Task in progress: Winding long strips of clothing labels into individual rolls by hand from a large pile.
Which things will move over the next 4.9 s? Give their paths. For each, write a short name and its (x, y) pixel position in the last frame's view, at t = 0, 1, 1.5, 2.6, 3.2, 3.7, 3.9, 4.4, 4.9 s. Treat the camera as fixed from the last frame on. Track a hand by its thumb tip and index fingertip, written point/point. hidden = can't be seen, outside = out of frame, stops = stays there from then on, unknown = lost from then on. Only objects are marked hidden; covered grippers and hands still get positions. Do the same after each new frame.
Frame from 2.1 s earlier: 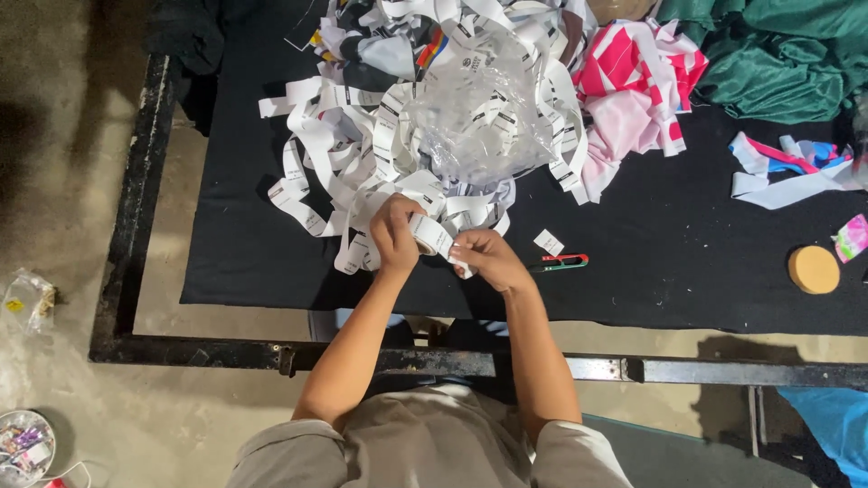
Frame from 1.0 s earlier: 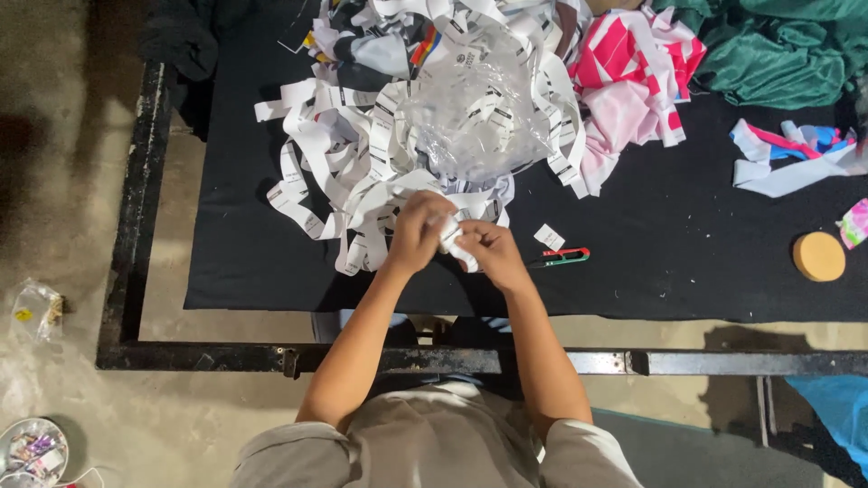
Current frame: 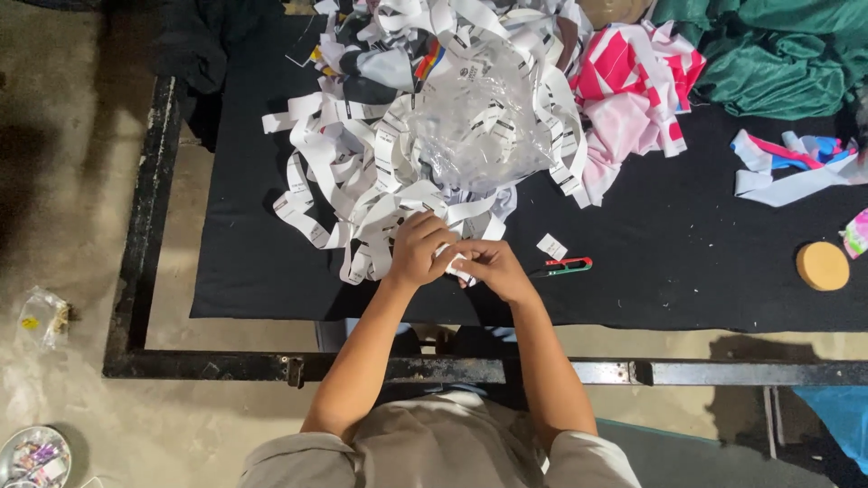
roll of white clothing labels: (442, 253) (449, 253) (448, 251) (446, 248) (432, 247) (448, 252) (455, 251) (451, 248) (467, 228)
left hand: (461, 241)/(452, 245) (447, 230)/(436, 244) (446, 225)/(441, 244) (433, 215)/(448, 231) (393, 208)/(428, 236) (457, 242)/(460, 240) (477, 257)/(470, 241) (454, 236)/(456, 232) (475, 231)/(464, 222)
right hand: (454, 263)/(449, 247) (456, 258)/(453, 239) (462, 256)/(460, 238) (458, 263)/(451, 249) (441, 260)/(441, 237) (457, 261)/(452, 243) (458, 257)/(452, 240) (452, 248)/(446, 229) (472, 241)/(470, 222)

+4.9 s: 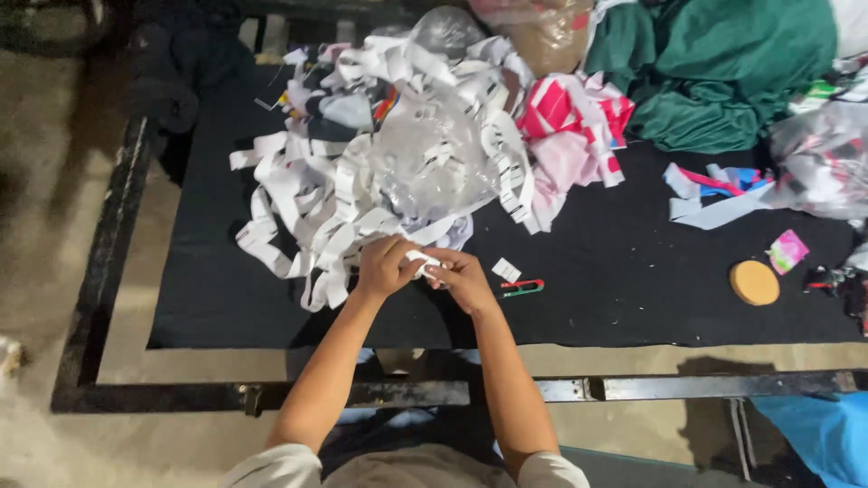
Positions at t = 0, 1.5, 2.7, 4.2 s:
roll of white clothing labels: (420, 262) (383, 272) (400, 279) (403, 291)
left hand: (425, 263)/(417, 256) (338, 249)/(371, 256) (378, 256)/(396, 259) (389, 273)/(405, 278)
right hand: (427, 274)/(425, 256) (404, 278)/(401, 267) (406, 294)/(399, 280) (406, 299)/(402, 285)

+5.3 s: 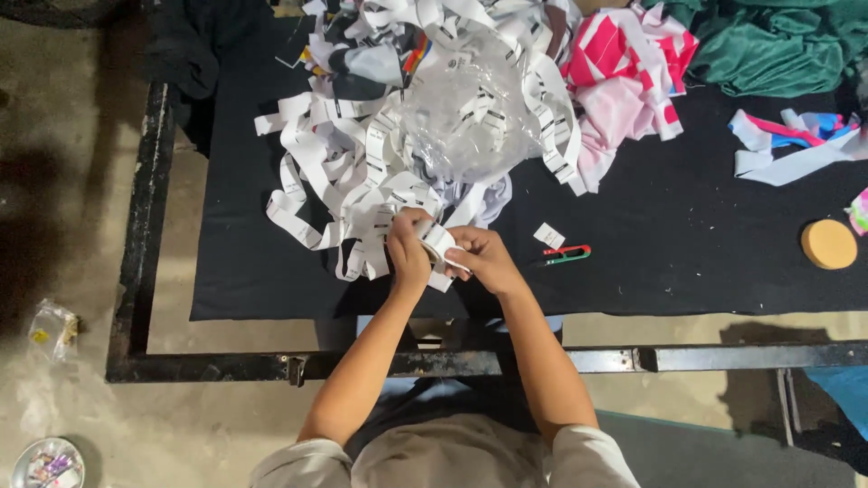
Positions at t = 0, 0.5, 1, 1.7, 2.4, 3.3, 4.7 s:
roll of white clothing labels: (434, 241) (437, 251) (444, 250) (434, 234) (434, 246) (385, 237) (256, 239)
left hand: (399, 216)/(428, 226) (410, 223)/(432, 238) (444, 224)/(443, 235) (402, 207)/(427, 218) (415, 219)/(421, 239) (356, 217)/(399, 223) (233, 230)/(243, 226)
right hand: (442, 255)/(437, 239) (440, 257)/(433, 239) (454, 249)/(446, 237) (446, 249)/(436, 233) (445, 251)/(436, 236) (444, 253)/(438, 233) (834, 88)/(837, 75)

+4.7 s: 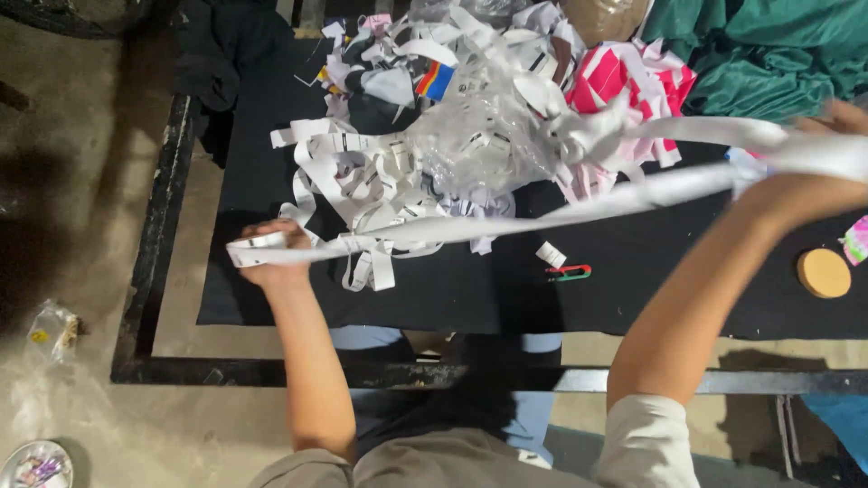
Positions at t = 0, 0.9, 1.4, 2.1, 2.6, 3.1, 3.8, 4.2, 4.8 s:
roll of white clothing labels: (260, 249) (364, 261) (407, 273) (438, 272) (440, 277) (408, 251) (399, 210) (391, 211) (427, 215)
tangled pile of white label strips: (369, 190) (368, 189) (398, 152) (402, 170) (378, 188) (358, 195) stops
left hand: (239, 240)/(248, 237) (347, 217)/(364, 249) (406, 228)/(416, 265) (444, 229)/(451, 264) (447, 231)/(453, 269) (380, 219)/(412, 241) (348, 189)/(397, 198) (333, 196)/(379, 201) (383, 187)/(418, 201)
right hand: (815, 125)/(818, 113) (578, 47)/(572, 42) (509, 55)/(495, 45) (526, 72)/(516, 26) (440, 107)/(394, 76) (431, 177)/(392, 121) (424, 219)/(425, 201) (435, 225)/(439, 206) (441, 229)/(441, 211)

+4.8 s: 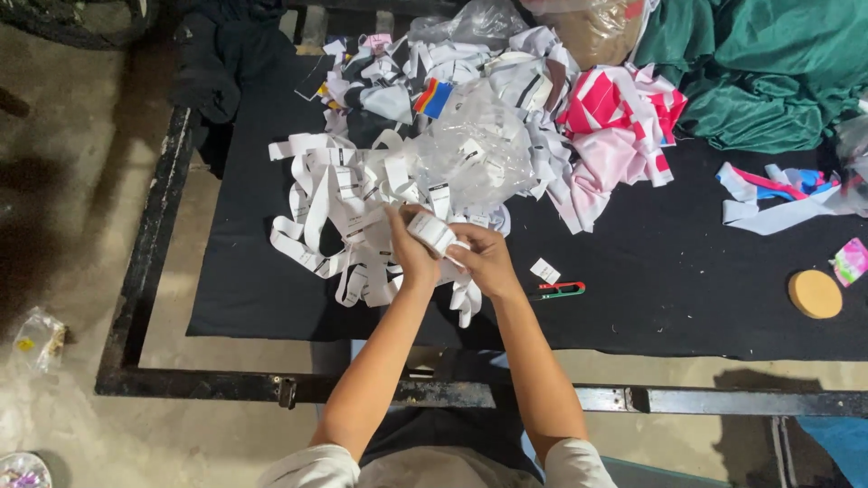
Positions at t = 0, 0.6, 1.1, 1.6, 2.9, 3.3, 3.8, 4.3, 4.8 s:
roll of white clothing labels: (430, 232) (423, 251) (438, 257) (426, 259) (436, 257) (428, 249) (435, 262) (424, 261) (419, 260)
left hand: (387, 204)/(421, 218) (390, 237)/(415, 234) (415, 235)/(437, 238) (380, 235)/(418, 246) (437, 244)/(427, 246) (397, 228)/(420, 236) (442, 260)/(447, 239) (386, 235)/(420, 248) (377, 235)/(416, 246)
right hand: (443, 247)/(444, 228) (441, 261)/(441, 243) (443, 266)/(440, 254) (434, 269)/(431, 247) (454, 264)/(450, 247) (435, 267)/(432, 246) (441, 273)/(436, 259) (436, 277)/(429, 252) (433, 278)/(425, 247)

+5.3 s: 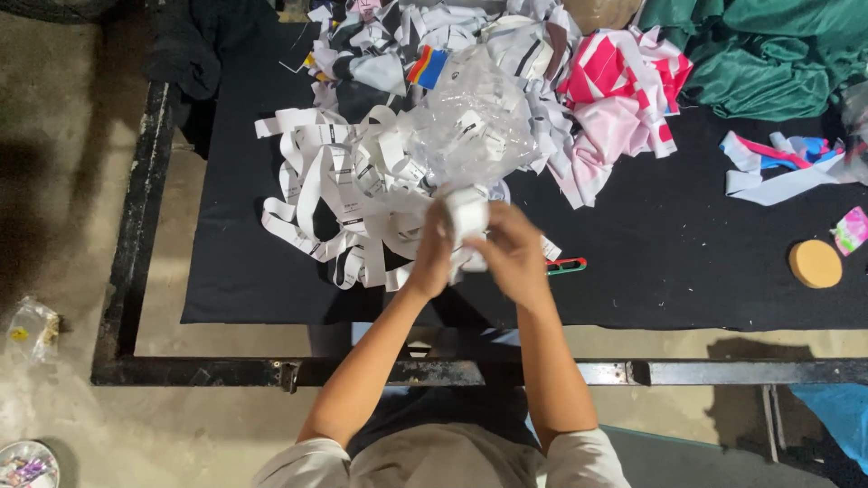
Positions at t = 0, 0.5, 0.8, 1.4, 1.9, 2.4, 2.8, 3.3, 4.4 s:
roll of white clothing labels: (464, 217) (797, 152) (831, 205) (625, 200) (608, 210) (603, 214) (591, 212) (555, 200) (483, 220)
tangled pile of white label strips: (361, 192) (361, 192) (369, 196) (373, 199) (398, 164) (404, 209) (415, 189) (375, 180) (375, 180)
left hand: (476, 244)/(466, 212) (506, 295)/(503, 284) (400, 203)/(407, 193) (423, 272)/(408, 208) (388, 178)/(375, 171) (400, 228)/(353, 188) (381, 173)/(366, 151) (458, 229)/(453, 193) (479, 240)/(477, 217)
right hand: (464, 238)/(471, 224) (769, 178)/(769, 180) (826, 221)/(791, 240) (627, 206)/(618, 215) (607, 214)/(601, 226) (600, 220)/(594, 228) (584, 221)/(582, 230) (553, 218)/(553, 219) (484, 226)/(489, 236)

